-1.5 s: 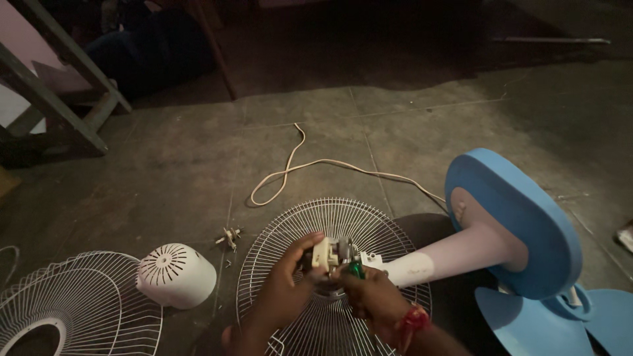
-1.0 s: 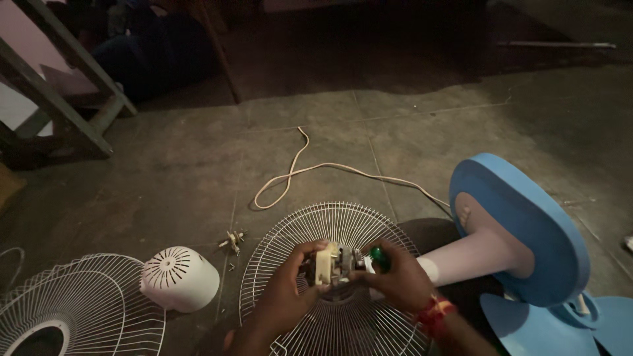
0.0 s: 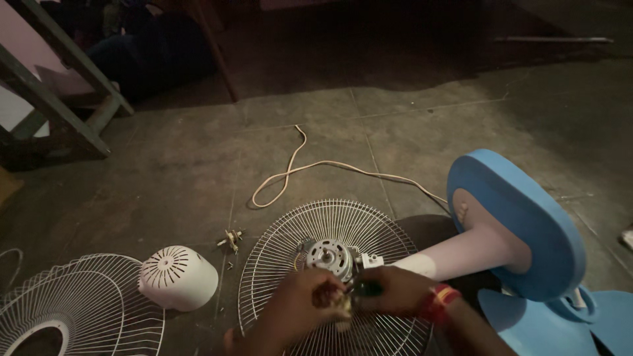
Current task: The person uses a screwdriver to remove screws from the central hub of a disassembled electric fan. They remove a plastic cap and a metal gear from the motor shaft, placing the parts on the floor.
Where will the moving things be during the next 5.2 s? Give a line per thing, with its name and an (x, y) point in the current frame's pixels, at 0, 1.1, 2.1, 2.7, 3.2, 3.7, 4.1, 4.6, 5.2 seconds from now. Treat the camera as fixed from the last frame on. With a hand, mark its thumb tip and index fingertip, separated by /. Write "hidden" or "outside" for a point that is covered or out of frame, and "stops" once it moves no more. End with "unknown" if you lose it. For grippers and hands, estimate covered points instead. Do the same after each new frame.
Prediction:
green-handled screwdriver: (367, 289) (370, 291) hidden (382, 251) (369, 270) (373, 293) (378, 248) (382, 237) (372, 243)
cream plastic gear housing: (342, 305) (337, 313) (334, 269) (334, 266) (330, 267) (336, 313) (342, 327) stops
left hand: (347, 320)/(341, 296) (330, 315)/(329, 318) (333, 288)/(322, 256) (329, 266)/(328, 276) (325, 267)/(327, 275) (327, 328)/(325, 327) (305, 268)/(297, 274) (305, 277)/(302, 281) (307, 281)/(306, 285)
right hand: (358, 304)/(354, 291) (372, 319)/(362, 297) (357, 249)/(363, 273) (365, 253)/(373, 272) (364, 285)/(351, 279) (370, 306)/(375, 308) (368, 242)/(368, 256) (377, 226)/(375, 231) (360, 244)/(369, 242)

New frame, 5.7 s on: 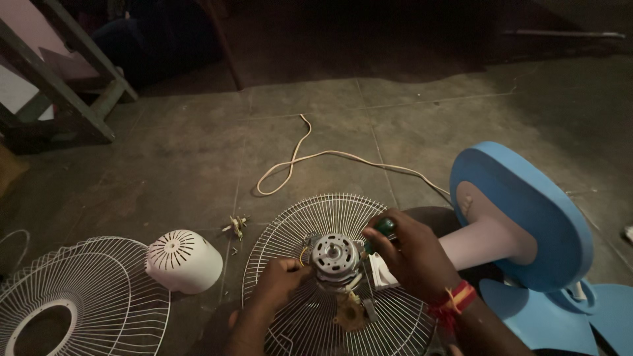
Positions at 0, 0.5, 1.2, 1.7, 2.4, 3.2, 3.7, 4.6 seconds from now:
green-handled screwdriver: (378, 233) (379, 234) (359, 241) (346, 241) (356, 233) (367, 225) (363, 229) (356, 235)
left hand: (310, 270)/(310, 275) (313, 271)/(310, 279) (343, 257)/(331, 218) (343, 265)/(344, 263) (346, 255)/(345, 252) (348, 263)/(350, 265) (346, 279)/(343, 275) (347, 264)/(348, 258)
right hand: (366, 234)/(372, 232) (367, 235)/(371, 234) (346, 254)/(336, 213) (332, 251)/(327, 226) (318, 208)/(342, 240) (337, 203)/(349, 234) (308, 219)/(322, 252) (337, 209)/(344, 240)

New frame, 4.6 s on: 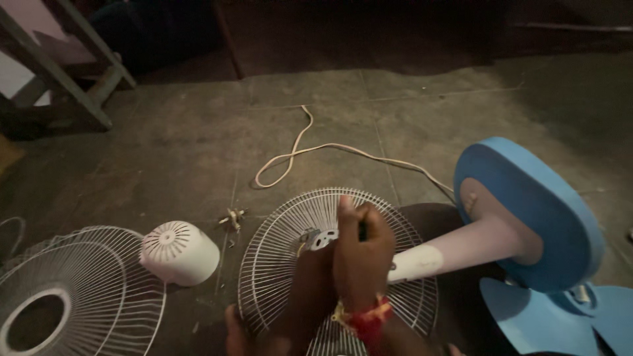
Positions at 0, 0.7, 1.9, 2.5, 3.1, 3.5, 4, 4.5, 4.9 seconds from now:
green-handled screwdriver: (362, 230) hidden (345, 229) (350, 228) (342, 236) (346, 234) (349, 242) (349, 236) (348, 242)
left hand: (350, 260)/(351, 254) (312, 204)/(336, 192) (355, 239)/(350, 214) (376, 236)/(357, 200) (370, 247)/(346, 223) (351, 247)/(353, 217) (349, 248)/(360, 223) (354, 242)/(355, 219) (340, 248)/(354, 221)
right hand: (343, 203)/(349, 236) (304, 230)/(308, 258) (362, 221)/(334, 229) (357, 253)/(347, 226) (346, 261)/(340, 227) (349, 258)/(351, 221) (349, 253)/(356, 216) (353, 255)/(352, 221) (354, 262)/(352, 232)

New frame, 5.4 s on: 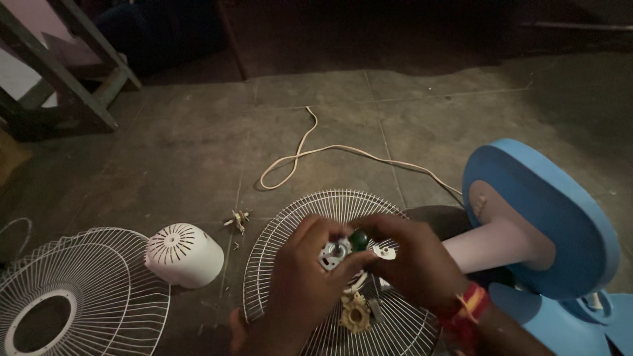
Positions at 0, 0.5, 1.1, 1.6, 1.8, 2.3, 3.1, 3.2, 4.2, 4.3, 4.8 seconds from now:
green-handled screwdriver: (358, 241) (347, 247) (349, 242) (353, 238) (353, 240) (356, 237) (346, 242) (345, 241) (288, 232) (279, 232) (282, 232)
left hand: (372, 259)/(351, 237) (371, 262)/(340, 238) (367, 255)/(349, 230) (362, 253)/(360, 223) (365, 254)/(357, 223) (357, 247)/(352, 224) (366, 257)/(338, 234) (363, 255)/(343, 224) (278, 209)/(257, 202) (268, 204)/(246, 200) (270, 203)/(251, 202)
right hand: (359, 263)/(352, 224) (355, 268)/(349, 227) (353, 262)/(349, 214) (353, 256)/(354, 210) (356, 257)/(355, 210) (354, 261)/(353, 225) (351, 264)/(350, 224) (355, 262)/(352, 216) (363, 268)/(358, 257) (360, 271)/(355, 264) (352, 273)/(360, 271)

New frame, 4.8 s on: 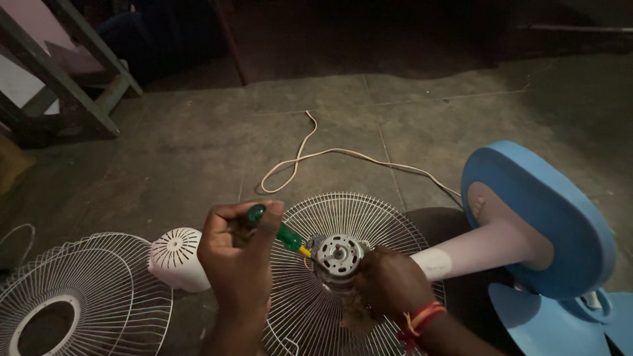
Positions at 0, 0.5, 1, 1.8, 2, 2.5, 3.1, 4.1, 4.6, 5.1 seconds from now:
green-handled screwdriver: (288, 236) (286, 235) (285, 236) (286, 237) (308, 235) (339, 243) (366, 243) (356, 252) (346, 256) (344, 261)
left hand: (276, 208)/(257, 207) (275, 208)/(256, 207) (274, 207)/(257, 205) (276, 210)/(261, 210) (304, 217)/(287, 205) (349, 249)/(341, 229) (366, 252)/(368, 226) (370, 264)/(350, 246) (368, 262)/(351, 242) (363, 251)/(369, 230)
right hand: (356, 278)/(365, 275) (361, 276)/(367, 274) (363, 275)/(369, 279) (374, 247)/(378, 255) (394, 222)/(397, 222) (363, 274)/(356, 240) (368, 266)/(359, 245) (361, 270)/(353, 225) (355, 283)/(349, 224) (361, 261)/(364, 219)

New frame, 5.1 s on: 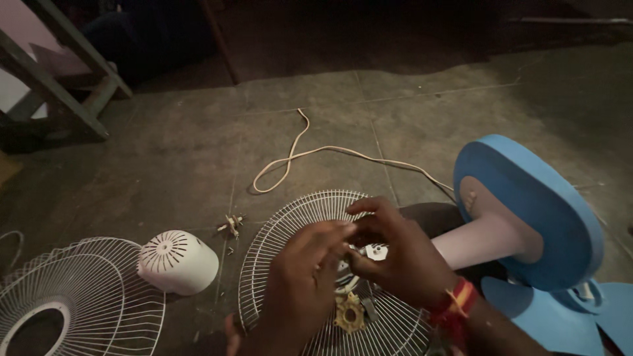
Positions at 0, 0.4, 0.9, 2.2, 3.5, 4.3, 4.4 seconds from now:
green-handled screwdriver: (328, 255) (327, 259) (332, 238) (332, 243) (338, 245) (340, 232) (335, 229)
left hand: (345, 244)/(350, 223) (357, 265)/(315, 253) (347, 248)/(334, 225) (342, 256)/(329, 239) (356, 256)/(331, 234) (347, 246)/(331, 222) (339, 242)/(325, 213)
right hand: (345, 255)/(348, 213) (332, 277)/(338, 234) (333, 267)/(338, 227) (336, 262)/(340, 237) (339, 269)/(335, 238) (340, 253)/(337, 212) (342, 252)/(340, 210)

